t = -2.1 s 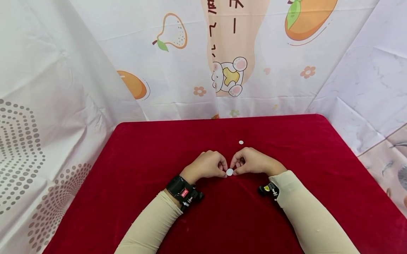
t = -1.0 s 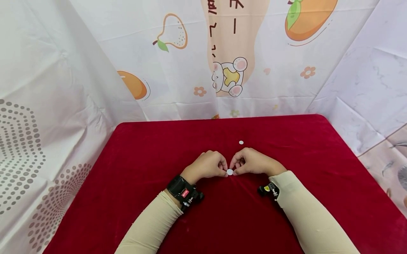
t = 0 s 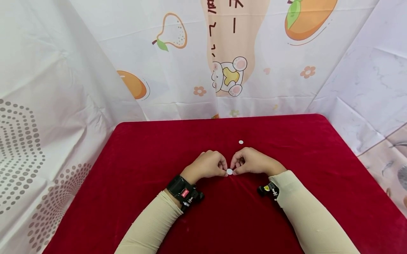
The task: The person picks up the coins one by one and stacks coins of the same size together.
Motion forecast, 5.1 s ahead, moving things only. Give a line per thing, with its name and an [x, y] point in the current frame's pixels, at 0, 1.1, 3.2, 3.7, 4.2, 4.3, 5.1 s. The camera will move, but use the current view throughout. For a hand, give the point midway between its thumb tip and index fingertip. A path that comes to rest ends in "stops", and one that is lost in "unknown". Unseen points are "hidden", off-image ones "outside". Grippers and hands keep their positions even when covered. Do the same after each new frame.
right hand: [233, 174] [232, 173] [245, 160] [250, 155] [256, 156] [257, 156] [258, 159]

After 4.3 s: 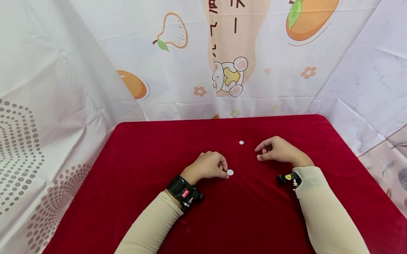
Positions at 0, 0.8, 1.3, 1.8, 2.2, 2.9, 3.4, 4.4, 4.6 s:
small silver coin: hidden [259, 157] [260, 157] [260, 157] [259, 157] [259, 156] [258, 158] [258, 169] [257, 172]
right hand: [257, 157] [259, 159] [260, 159] [259, 158] [260, 159] [260, 159] [259, 159] [259, 172] [259, 174]

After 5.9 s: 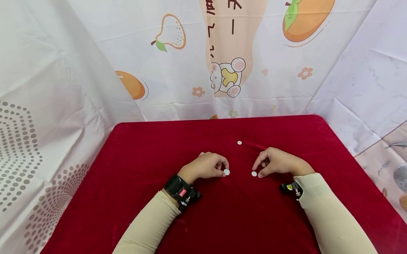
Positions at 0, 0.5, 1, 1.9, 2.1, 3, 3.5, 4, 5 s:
left hand: [225, 174] [224, 174] [224, 174] [223, 174] [221, 173] [224, 158] [229, 153] [234, 151] [238, 142]

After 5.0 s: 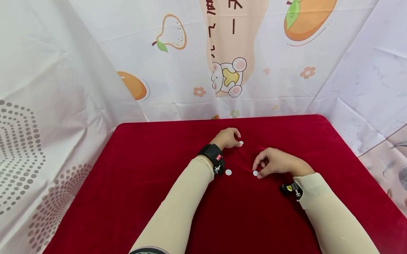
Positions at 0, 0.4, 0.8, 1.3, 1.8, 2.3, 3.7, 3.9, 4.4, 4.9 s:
small silver coin: [241, 143] [241, 143] [241, 143] [241, 142] [242, 143] [240, 143] [237, 146] [238, 146] [234, 142] [234, 149]
left hand: [239, 142] [241, 144] [241, 146] [241, 146] [241, 145] [240, 146] [236, 148] [237, 148] [234, 145] [233, 152]

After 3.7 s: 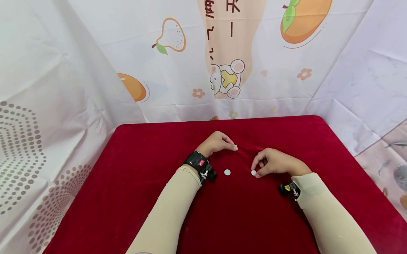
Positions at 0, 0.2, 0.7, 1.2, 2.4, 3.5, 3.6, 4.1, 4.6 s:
small silver coin: [236, 146] [236, 147] [233, 142] [232, 149] [238, 152] [245, 167] [245, 167] [246, 169] [249, 170]
left hand: [235, 148] [235, 149] [232, 146] [232, 152] [238, 154] [245, 170] [245, 171] [245, 173] [247, 175]

